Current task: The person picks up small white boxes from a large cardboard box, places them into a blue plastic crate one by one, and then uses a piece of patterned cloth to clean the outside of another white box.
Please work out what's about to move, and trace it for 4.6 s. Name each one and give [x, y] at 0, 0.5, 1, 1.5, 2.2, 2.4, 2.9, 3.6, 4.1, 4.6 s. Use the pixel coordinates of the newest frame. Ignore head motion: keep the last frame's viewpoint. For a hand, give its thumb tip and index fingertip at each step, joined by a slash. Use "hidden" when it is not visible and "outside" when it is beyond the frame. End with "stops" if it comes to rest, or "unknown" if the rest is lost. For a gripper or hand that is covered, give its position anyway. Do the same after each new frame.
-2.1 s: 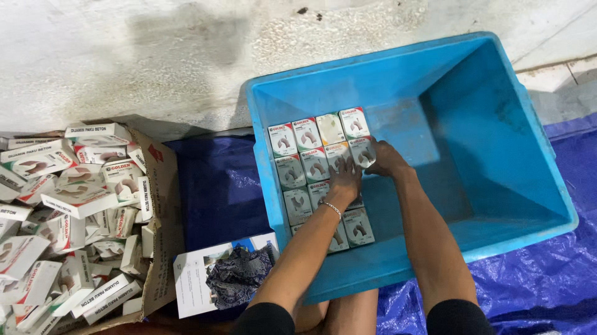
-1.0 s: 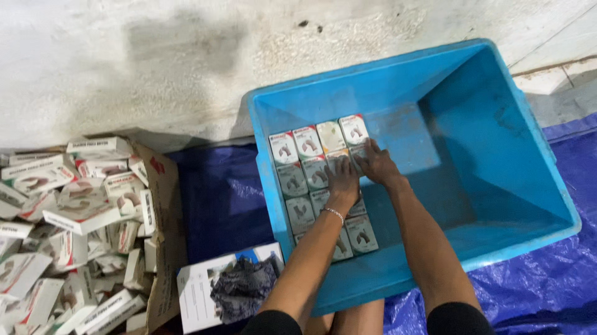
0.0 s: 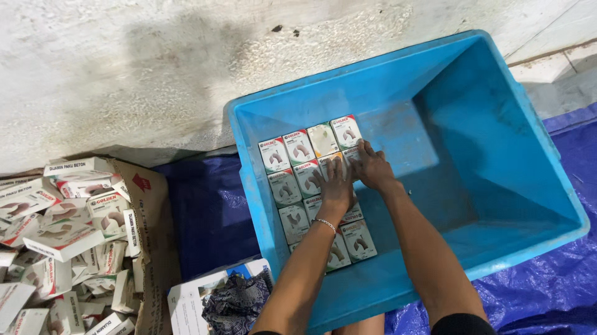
small white Golden box: [355, 160] [355, 162] [378, 174] stops
left hand: [353, 198]/[350, 166] [351, 194]/[351, 169] [330, 192]/[324, 173] [317, 198]/[314, 183] [282, 234]/[265, 205] [266, 250]/[246, 219] [226, 284]/[194, 249] [205, 308]/[162, 275] [198, 313]/[154, 283] [194, 320]/[148, 291]
right hand: [351, 160]/[360, 144] [349, 159]/[359, 144] [333, 178]/[345, 164] [304, 196]/[320, 175] [279, 224]/[278, 214] [273, 228]/[271, 216] [204, 285]/[210, 268] [176, 308]/[172, 294] [155, 321]/[154, 314] [166, 295]/[168, 286]

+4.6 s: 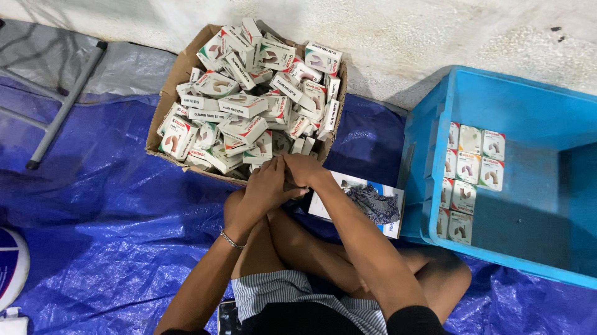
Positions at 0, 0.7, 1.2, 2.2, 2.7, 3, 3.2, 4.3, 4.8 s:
small white Golden box: hidden hidden [284, 167] [289, 163] [324, 173] [342, 197] [347, 199] [350, 196] [350, 205]
dark blue patterned cloth: [373, 204] [373, 204] [373, 204] [373, 204] [373, 204] [373, 204] [373, 204] [373, 191] [365, 189]
left hand: [302, 193]/[280, 158] [302, 191]/[277, 164] [301, 193]/[277, 171] [300, 195]/[285, 160] [308, 189]/[323, 151] [332, 218]/[337, 181] [342, 220]/[338, 185] [347, 222]/[343, 178] [334, 221]/[346, 178]
right hand: [285, 169]/[284, 166] [289, 169]/[285, 159] [292, 170]/[283, 157] [298, 174]/[294, 158] [338, 167]/[335, 157] [358, 189]/[357, 172] [374, 201]/[366, 185] [370, 200]/[375, 174] [368, 197]/[363, 176]

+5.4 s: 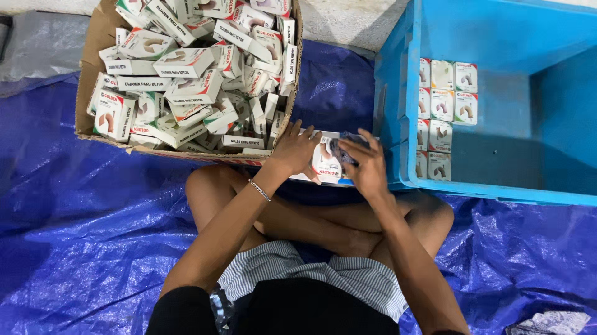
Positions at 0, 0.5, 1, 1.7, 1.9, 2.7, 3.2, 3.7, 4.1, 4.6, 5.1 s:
dark blue patterned cloth: [347, 149] [344, 162] [337, 150] [335, 153] [336, 165] [347, 159] [338, 148] [343, 142] [343, 153] [333, 152] [345, 141]
right hand: [342, 162]/[339, 144] [330, 175]/[330, 165] [321, 163]/[319, 155] [316, 163]/[315, 154] [326, 179]/[321, 169] [334, 173]/[330, 163] [319, 160]/[316, 148] [327, 149]/[328, 139] [329, 171]/[325, 163] [313, 168]/[313, 160] [324, 146]/[323, 138]

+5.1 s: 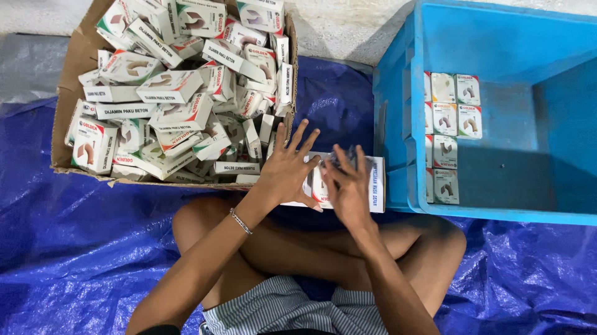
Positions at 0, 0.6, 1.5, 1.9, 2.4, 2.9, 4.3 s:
dark blue patterned cloth: [347, 165] [350, 166] [338, 189] [336, 165] [347, 165] [347, 191] [337, 167]
right hand: [324, 171]/[323, 161] [328, 173]/[330, 156] [327, 198]/[327, 195] [324, 171]/[325, 166] [338, 168]/[339, 165] [334, 197]/[339, 192] [322, 176]/[330, 155]

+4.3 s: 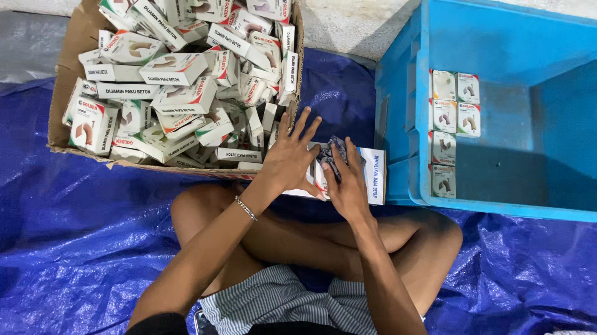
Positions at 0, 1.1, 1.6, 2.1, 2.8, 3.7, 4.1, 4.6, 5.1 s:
dark blue patterned cloth: [340, 157] [349, 161] [343, 166] [354, 162] [345, 172] [347, 174] [350, 160] [341, 164] [352, 173]
right hand: [324, 166]/[333, 146] [339, 165]/[344, 157] [332, 179]/[339, 162] [376, 159]/[382, 150] [335, 190]/[333, 177] [330, 192]/[336, 172] [339, 169]/[342, 153] [324, 177]/[325, 164] [335, 188]/[338, 174]

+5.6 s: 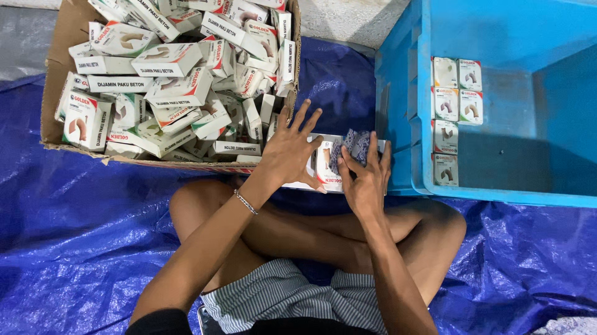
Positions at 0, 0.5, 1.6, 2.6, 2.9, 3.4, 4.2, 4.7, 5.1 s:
dark blue patterned cloth: [352, 151] [341, 146] [337, 159] [358, 160] [357, 149] [344, 144] [345, 148] [346, 143] [342, 150]
right hand: [339, 161]/[341, 148] [326, 158]/[323, 151] [321, 178]/[317, 171] [344, 174]/[340, 166] [342, 160]/[340, 152] [328, 157]/[324, 149] [332, 159]/[336, 141] [328, 156]/[326, 146] [323, 167]/[319, 159]

